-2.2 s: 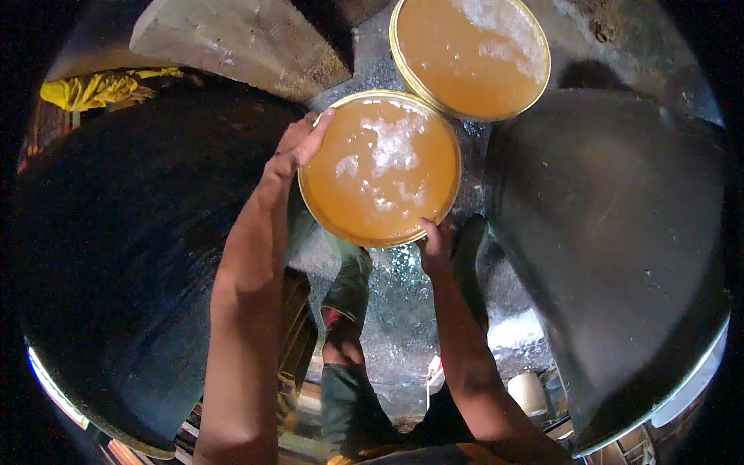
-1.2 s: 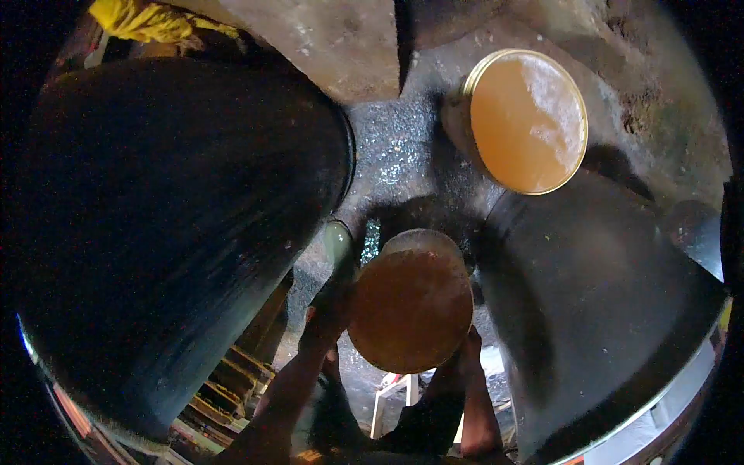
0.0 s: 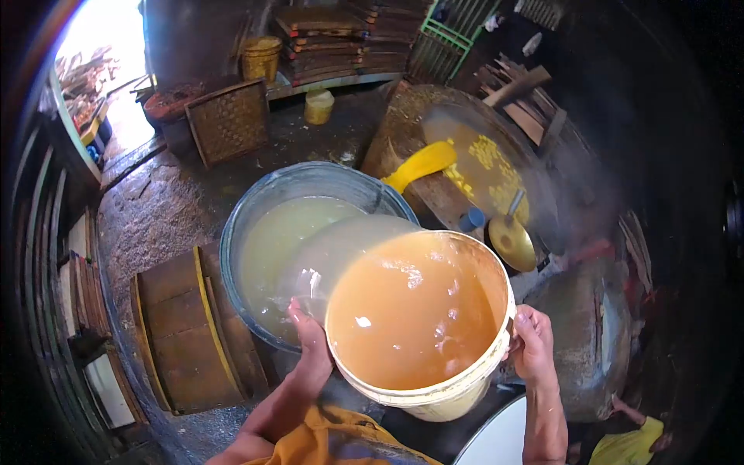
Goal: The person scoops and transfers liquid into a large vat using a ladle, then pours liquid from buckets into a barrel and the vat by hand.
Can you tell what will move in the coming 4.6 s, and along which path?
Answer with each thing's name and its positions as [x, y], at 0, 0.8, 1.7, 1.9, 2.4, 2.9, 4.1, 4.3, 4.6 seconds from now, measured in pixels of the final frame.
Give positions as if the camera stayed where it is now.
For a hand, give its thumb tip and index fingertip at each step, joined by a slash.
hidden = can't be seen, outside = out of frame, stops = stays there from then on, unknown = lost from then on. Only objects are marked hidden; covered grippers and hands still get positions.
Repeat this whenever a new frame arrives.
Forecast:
yellowish plastic bucket: [420, 322] [391, 309] [378, 294] [379, 293] [377, 294] stops
left hand: [290, 297]/[321, 283] [289, 297]/[330, 296] [299, 301]/[338, 302] stops
right hand: [521, 316]/[509, 323] [451, 266]/[460, 274] [436, 250]/[450, 261] [439, 254]/[451, 263] [437, 266]/[454, 268] [426, 262]/[442, 263] [409, 254]/[431, 265] [411, 258]/[435, 270] [420, 264]/[437, 273]

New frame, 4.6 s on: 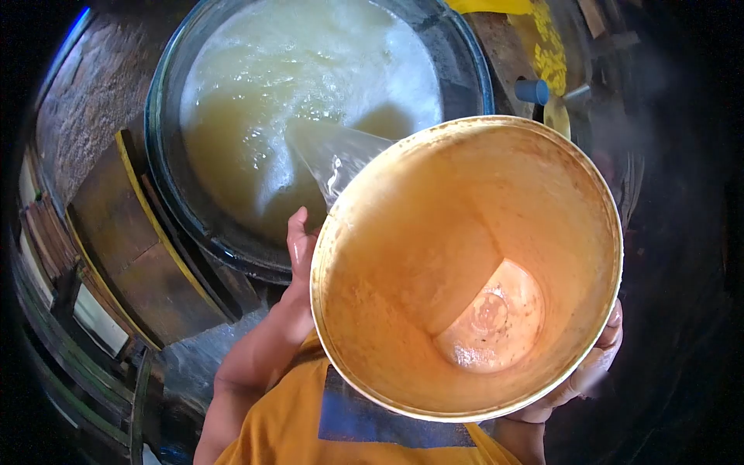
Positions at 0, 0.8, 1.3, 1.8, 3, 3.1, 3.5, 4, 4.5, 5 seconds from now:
yellowish plastic bucket: [466, 269] [459, 265] [479, 299] [490, 360] [487, 396] [488, 399] [503, 405] [523, 407] [427, 290] [337, 284]
left hand: [305, 207]/[363, 210] [312, 204]/[375, 216] [382, 257]/[416, 260] [534, 398]/[539, 380] [488, 439]/[495, 423] [484, 440]/[489, 426] [489, 448]/[496, 435] [549, 420]/[560, 408] [425, 293]/[420, 283] [336, 292]/[341, 278]
right hand: [608, 335]/[590, 296] [563, 371]/[574, 350] [536, 379]/[534, 365] [494, 387]/[491, 372] [439, 389]/[449, 377] [442, 393]/[454, 384] [461, 398]/[467, 386] [491, 394]/[492, 380] [451, 365]/[460, 365] [445, 362]/[447, 359]

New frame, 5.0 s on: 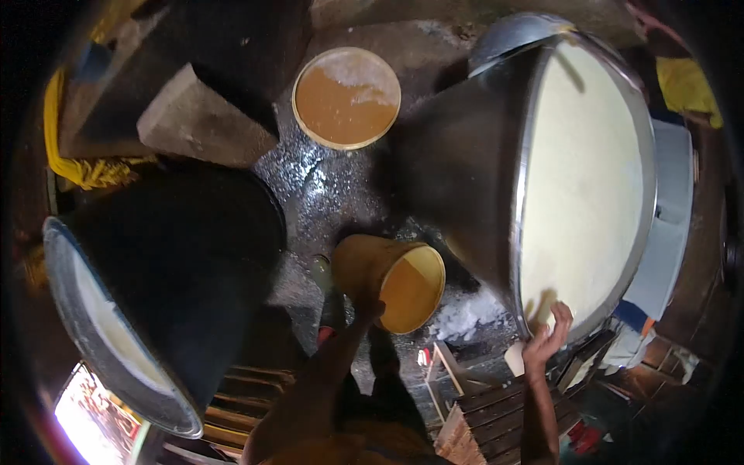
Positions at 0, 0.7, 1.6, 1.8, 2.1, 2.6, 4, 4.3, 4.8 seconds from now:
yellowish plastic bucket: [393, 281] [447, 288] [454, 291] stops
yellowish plastic bucket: [346, 99] [346, 99] [344, 112] [344, 123] [349, 156] [356, 227] [352, 233] [354, 234] [356, 238]
left hand: [381, 305]/[376, 286] [438, 300]/[434, 280] [330, 138]/[328, 136] [342, 153]/[339, 147] [347, 193]/[344, 190] [349, 264]/[345, 254] [320, 223]/[312, 220] [314, 240]/[308, 233] [314, 249]/[313, 245]
right hand: [547, 323]/[554, 304] [561, 363]/[574, 348] [549, 323]/[550, 312] [548, 319]/[546, 309] [549, 320]/[550, 309] [551, 324]/[554, 311] [394, 255]/[396, 247] [400, 246]/[399, 237] [399, 255]/[397, 247]

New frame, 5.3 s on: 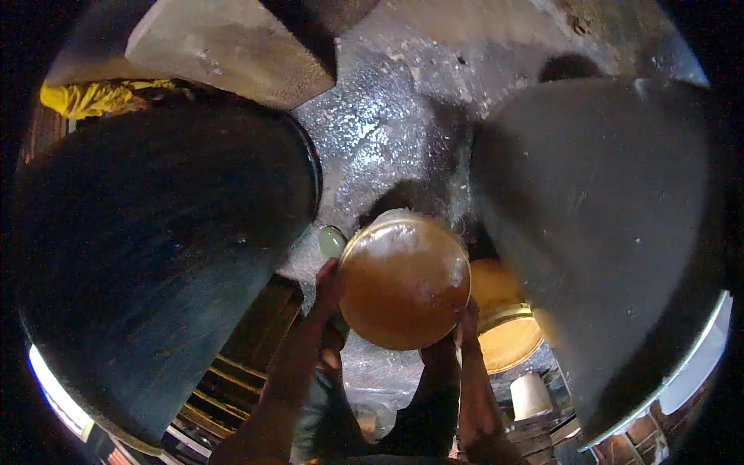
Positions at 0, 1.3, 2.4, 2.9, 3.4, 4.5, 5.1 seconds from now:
left hand: [341, 267]/[344, 266] [95, 436]/[78, 411] [97, 426]/[86, 416] [101, 421]/[88, 414] [101, 415]/[90, 407] [92, 412]/[81, 407] unknown

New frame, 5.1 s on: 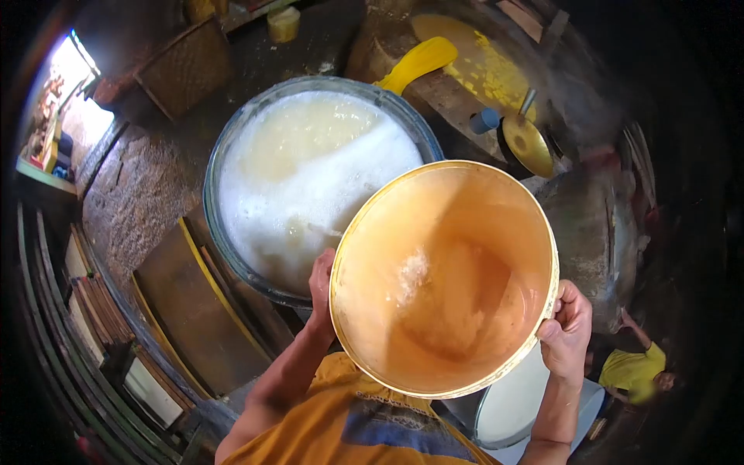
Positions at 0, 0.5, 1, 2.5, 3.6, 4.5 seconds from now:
yellowish plastic bucket: [444, 279] [497, 322] [557, 394] [550, 408] [544, 307] [445, 260]
left hand: [326, 255]/[347, 261] [425, 272]/[430, 264] [610, 412]/[611, 385] [540, 456]/[557, 447] [589, 317]/[585, 302] [428, 275]/[426, 274]
right hand: [544, 327]/[546, 297] [537, 372]/[542, 355] [537, 420]/[536, 407] [500, 419]/[510, 407] [525, 406]/[528, 402] [489, 415]/[494, 415]

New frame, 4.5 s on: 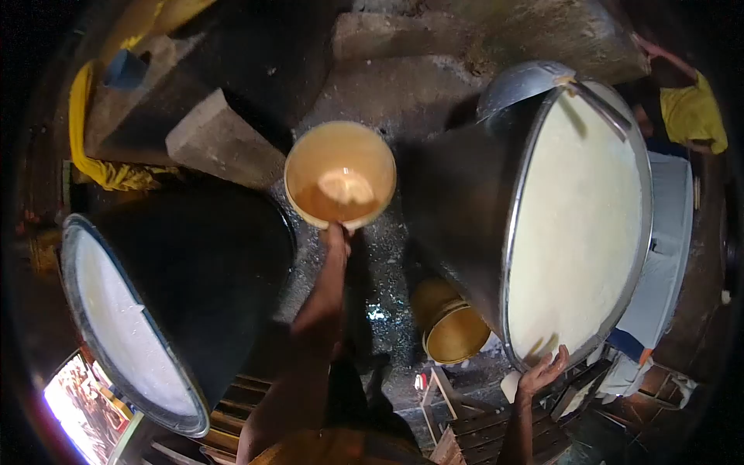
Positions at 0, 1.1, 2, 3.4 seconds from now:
yellowish plastic bucket: [451, 324] [446, 317] [320, 243] hidden
yellowish plastic bucket: [339, 177] [335, 148] [335, 148] hidden
left hand: [336, 217]/[335, 215] [432, 329]/[429, 313] [324, 285]/[325, 278] [558, 383]/[559, 371]
right hand: [551, 356]/[563, 347] [540, 364]/[559, 351] [550, 359]/[556, 351] [554, 461]/[562, 457]

